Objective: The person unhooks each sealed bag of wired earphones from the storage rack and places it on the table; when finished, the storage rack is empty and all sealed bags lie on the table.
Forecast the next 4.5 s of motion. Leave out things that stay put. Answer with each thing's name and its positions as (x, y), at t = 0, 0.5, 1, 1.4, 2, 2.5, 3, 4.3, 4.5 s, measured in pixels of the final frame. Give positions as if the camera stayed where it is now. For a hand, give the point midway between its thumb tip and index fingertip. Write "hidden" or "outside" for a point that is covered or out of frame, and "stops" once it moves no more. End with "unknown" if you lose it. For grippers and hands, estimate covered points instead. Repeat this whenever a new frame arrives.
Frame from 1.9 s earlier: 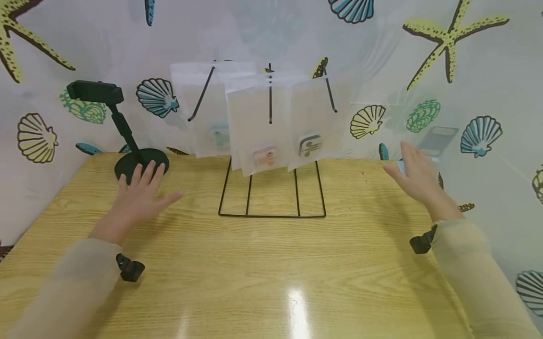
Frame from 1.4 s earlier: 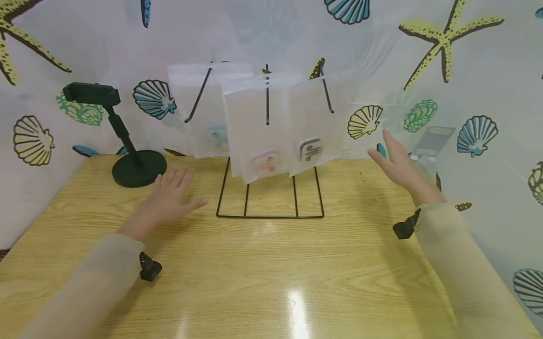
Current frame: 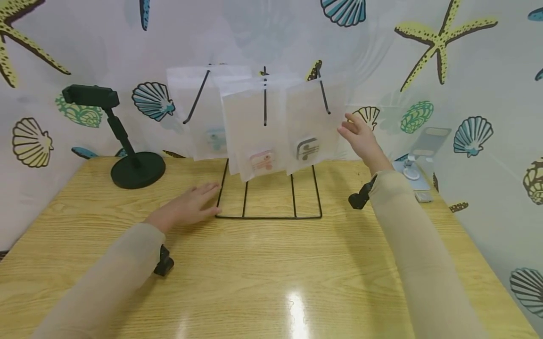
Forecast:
sealed bag with black earphones: (316, 124) (314, 124) (315, 126) (316, 127) (322, 131) (325, 138) (332, 147) (353, 167) (361, 172)
right hand: (321, 125) (318, 132) (319, 137) (320, 138) (326, 144) (332, 150) (339, 156) (361, 172) (368, 178)

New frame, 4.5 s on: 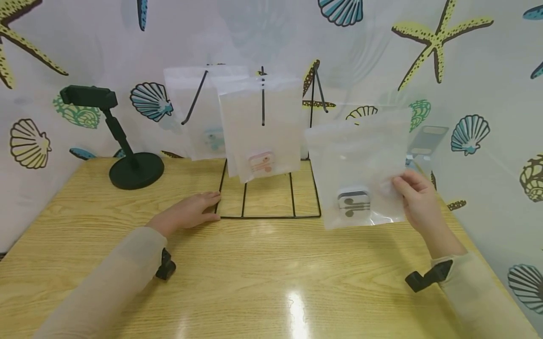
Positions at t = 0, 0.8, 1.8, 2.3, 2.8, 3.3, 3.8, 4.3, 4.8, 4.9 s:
sealed bag with black earphones: (359, 170) hidden (365, 190) stops
right hand: (367, 177) (377, 180) (364, 183) (363, 187) (362, 187) (366, 186) (373, 178) (362, 154) (336, 143) (330, 142)

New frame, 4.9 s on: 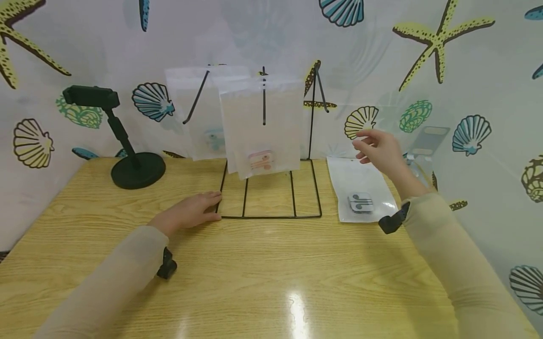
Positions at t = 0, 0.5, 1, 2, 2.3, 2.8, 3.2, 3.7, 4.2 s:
sealed bag with pink earphones: (261, 130) (261, 130) (261, 130) (263, 130) (266, 132) (267, 135) (269, 137) (271, 147) (274, 161)
right hand: (331, 142) (303, 139) (287, 138) (277, 143) (278, 143) (279, 143) (282, 147) (284, 155) (287, 164)

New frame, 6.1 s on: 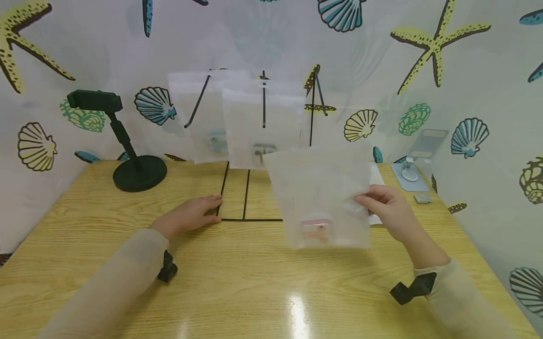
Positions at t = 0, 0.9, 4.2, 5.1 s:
sealed bag with pink earphones: (322, 197) (383, 212) hidden hidden
right hand: (332, 196) (384, 208) unknown

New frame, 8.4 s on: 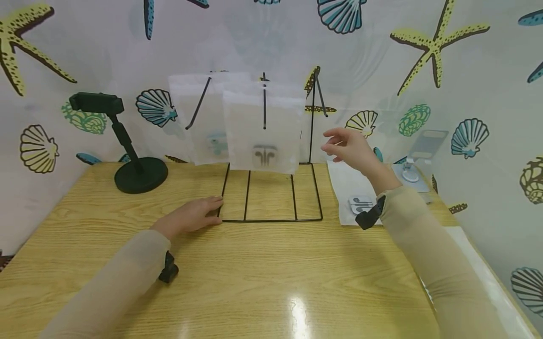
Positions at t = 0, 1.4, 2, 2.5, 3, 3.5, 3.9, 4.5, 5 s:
sealed bag with black earphones: (263, 131) (263, 131) (264, 133) (264, 135) (265, 141) (265, 150) (265, 157) (266, 169) (268, 172)
right hand: (303, 144) (276, 136) (276, 135) (278, 136) (281, 141) (283, 148) (285, 154) (288, 161) (291, 166)

